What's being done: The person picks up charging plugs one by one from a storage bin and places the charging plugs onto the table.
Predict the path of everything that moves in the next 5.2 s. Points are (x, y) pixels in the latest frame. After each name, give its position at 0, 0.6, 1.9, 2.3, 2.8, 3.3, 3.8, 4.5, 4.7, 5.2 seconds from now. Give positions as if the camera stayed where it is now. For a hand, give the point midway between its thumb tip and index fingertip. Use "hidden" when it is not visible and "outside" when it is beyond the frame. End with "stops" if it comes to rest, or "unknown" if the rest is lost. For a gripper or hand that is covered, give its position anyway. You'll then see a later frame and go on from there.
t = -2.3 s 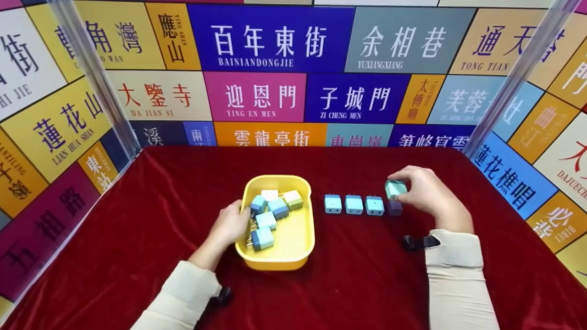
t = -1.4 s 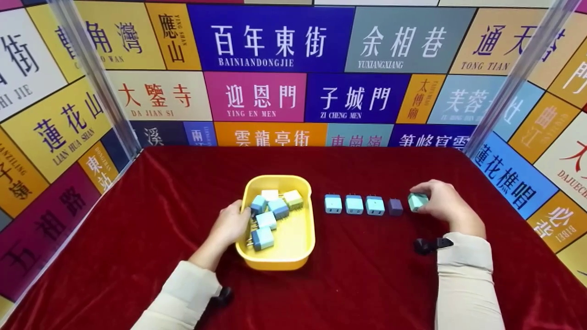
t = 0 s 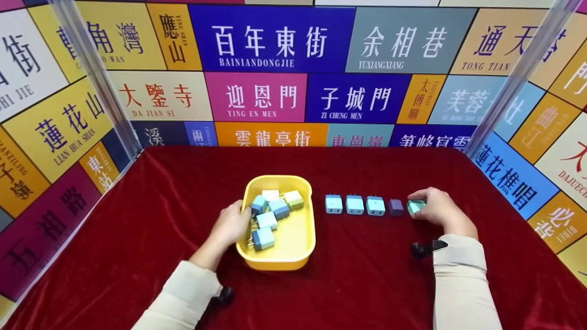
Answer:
right hand: (415, 202) (415, 202) (416, 197) (402, 184) (368, 178) (326, 193) (290, 221) (274, 243) (275, 242) (278, 241)

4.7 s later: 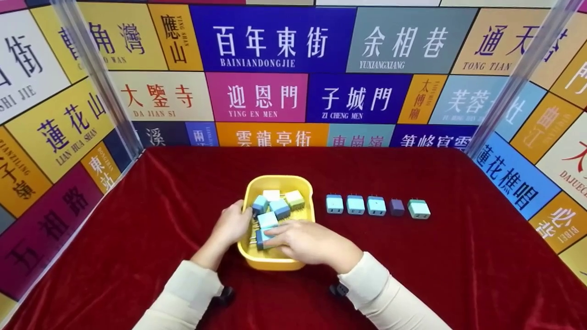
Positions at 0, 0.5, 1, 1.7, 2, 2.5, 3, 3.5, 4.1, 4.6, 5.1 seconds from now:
two-tone blue charging plug: (264, 238) (275, 242) (277, 245) (283, 244) (283, 243) (282, 242) (284, 237) (288, 233) (297, 224) (312, 213) (326, 208)
right hand: (276, 242) (279, 241) (284, 241) (287, 239) (286, 240) (285, 239) (286, 234) (290, 229) (298, 220) (313, 209) (328, 202)

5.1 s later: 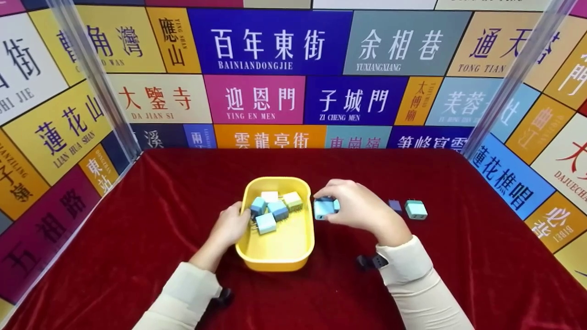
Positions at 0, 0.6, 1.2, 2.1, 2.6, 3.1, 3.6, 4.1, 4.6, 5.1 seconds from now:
two-tone blue charging plug: (324, 209) (333, 210) (335, 215) (335, 224) stops
right hand: (325, 203) (335, 204) (338, 211) (339, 218) stops

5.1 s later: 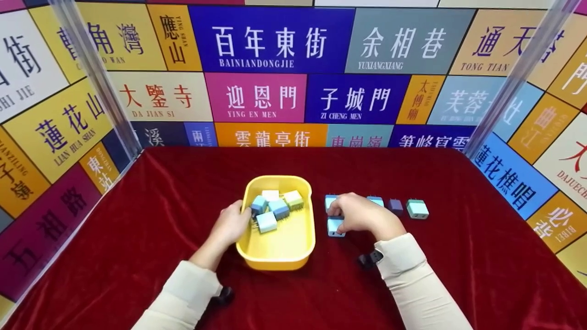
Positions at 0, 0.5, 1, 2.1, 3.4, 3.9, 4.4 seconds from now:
pale blue charging plug: (267, 222) (267, 222) (267, 222) (267, 222) (266, 223) (273, 232) (278, 236)
right hand: (339, 220) (339, 220) (340, 219) (307, 212) (278, 234) (286, 236) (283, 236)

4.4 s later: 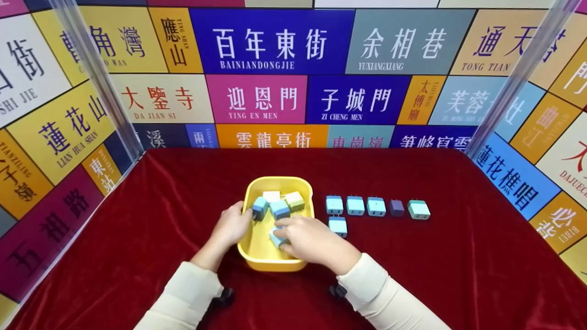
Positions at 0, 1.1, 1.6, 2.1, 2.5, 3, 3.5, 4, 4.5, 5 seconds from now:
pale blue charging plug: (279, 237) (282, 243) (282, 236) (293, 217) (336, 205) (364, 222) (359, 226) stops
right hand: (284, 237) (285, 239) (285, 232) (296, 213) (338, 199) (368, 218) (365, 221) stops

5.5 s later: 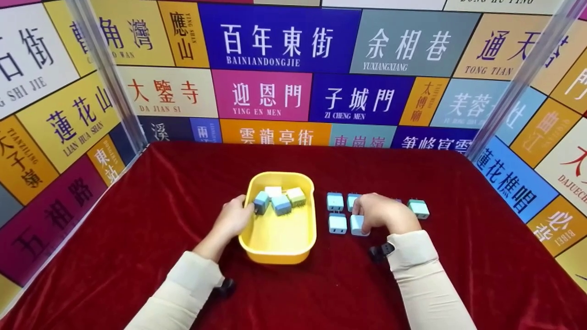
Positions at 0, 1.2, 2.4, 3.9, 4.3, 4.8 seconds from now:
right hand: (364, 219) (365, 220) (347, 202) (292, 196) (288, 197) (284, 200)

